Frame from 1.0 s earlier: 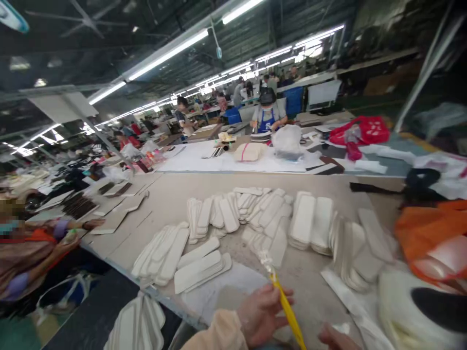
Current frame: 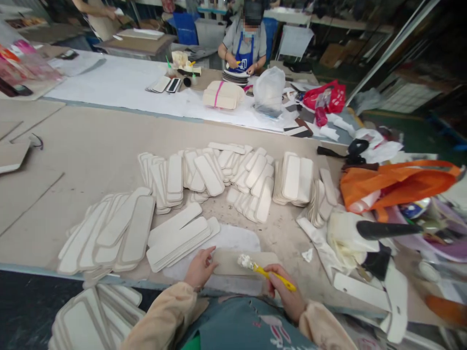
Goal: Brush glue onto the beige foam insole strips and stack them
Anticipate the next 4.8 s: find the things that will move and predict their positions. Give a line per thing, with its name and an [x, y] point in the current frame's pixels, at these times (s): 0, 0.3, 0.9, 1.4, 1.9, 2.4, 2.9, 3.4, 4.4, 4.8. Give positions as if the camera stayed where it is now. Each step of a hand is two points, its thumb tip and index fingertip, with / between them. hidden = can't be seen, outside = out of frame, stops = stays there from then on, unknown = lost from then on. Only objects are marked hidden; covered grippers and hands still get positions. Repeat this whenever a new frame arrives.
yellow-handled glue brush: [269, 275] [244, 269] [255, 268] [273, 277] [252, 275] [278, 278] [291, 277] [238, 277] [286, 282] [278, 281]
left hand: [215, 263]/[215, 249] [213, 260]/[215, 254] [211, 259]/[212, 259] stops
right hand: [270, 274]/[264, 274] [244, 271]/[240, 272] [257, 271]/[252, 269] [275, 289]/[268, 284] [254, 282]/[247, 280] [279, 284]/[271, 281] [290, 279]/[283, 277] [241, 286]/[234, 283] [287, 288]/[279, 283] [280, 287]/[272, 282]

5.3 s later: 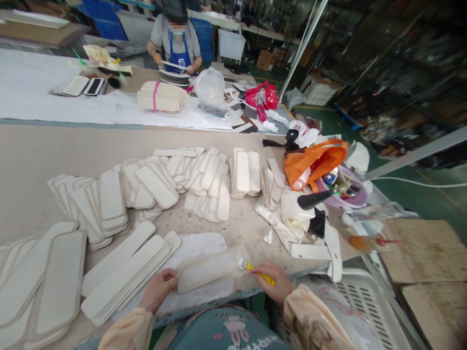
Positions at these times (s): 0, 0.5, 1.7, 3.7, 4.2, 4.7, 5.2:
yellow-handled glue brush: [256, 272] [209, 284] [222, 275] hidden [247, 261] [254, 263] [247, 255]
white foam strip: [125, 276] [125, 276] [125, 276] [106, 264] [211, 287] [217, 282] [214, 270]
left hand: [178, 281]/[176, 281] [180, 281]/[178, 280] [180, 279]/[178, 281] [102, 282]/[113, 278] [198, 287]/[201, 294] [185, 287]/[180, 285] [181, 275]/[178, 269]
right hand: [254, 276]/[248, 276] [212, 292]/[204, 290] [223, 283]/[216, 280] unknown

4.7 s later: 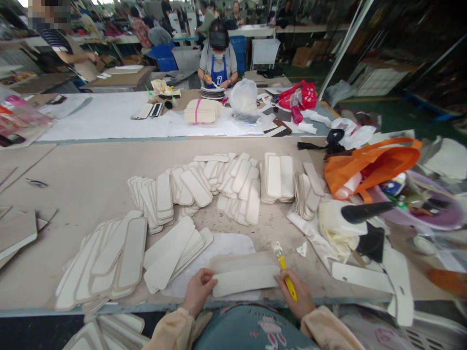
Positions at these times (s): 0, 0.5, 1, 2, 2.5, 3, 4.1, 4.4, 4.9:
yellow-handled glue brush: [285, 271] [277, 261] [277, 261] [262, 266] [285, 266] [281, 249] [301, 254] [302, 252] [298, 253]
beige rounded insole strip: [244, 262] [243, 268] [243, 268] [242, 269] [242, 267] [241, 258] [253, 234] [251, 232] [243, 230]
white foam strip: [247, 281] [243, 270] [243, 269] [241, 269] [242, 268] [242, 257] [253, 234] [251, 231] [243, 229]
left hand: [218, 278]/[213, 276] [213, 268]/[211, 262] [214, 274]/[209, 268] [216, 271]/[210, 273] [216, 270]/[210, 273] [234, 238]/[226, 234] [217, 184]/[213, 179] [232, 205]/[226, 191] [230, 215]/[224, 200]
right hand: [280, 278]/[283, 284] [272, 266]/[274, 272] [271, 266]/[273, 270] [263, 279]/[258, 277] [286, 277]/[279, 274] [274, 269]/[282, 262] [291, 264]/[297, 261] [292, 258]/[298, 258] [285, 262]/[294, 258]

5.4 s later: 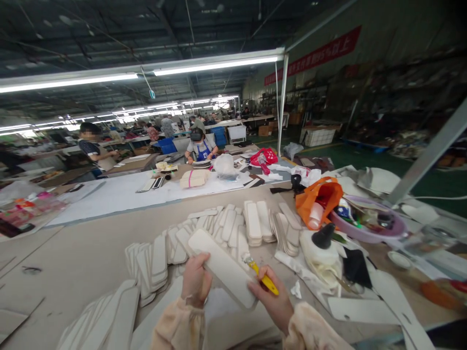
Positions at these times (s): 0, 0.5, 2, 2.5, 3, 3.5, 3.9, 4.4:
yellow-handled glue brush: [260, 275] [258, 277] hidden [276, 314] [236, 327] [247, 320] [261, 320] [260, 325]
beige rounded insole strip: [223, 267] [225, 273] [189, 251] [189, 242] stops
white foam strip: [223, 266] [225, 272] [189, 250] [189, 241] stops
left hand: [209, 254]/[205, 249] [208, 256]/[203, 253] [184, 242]/[184, 240] [207, 304]/[206, 287] outside/[214, 319] outside/[215, 320] stops

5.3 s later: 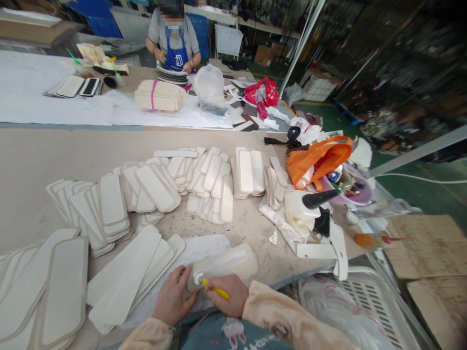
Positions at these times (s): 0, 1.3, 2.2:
yellow-handled glue brush: [211, 286] [210, 283] [262, 262]
right hand: [209, 292]/[205, 296] [210, 289]/[207, 290] [260, 263]/[255, 262]

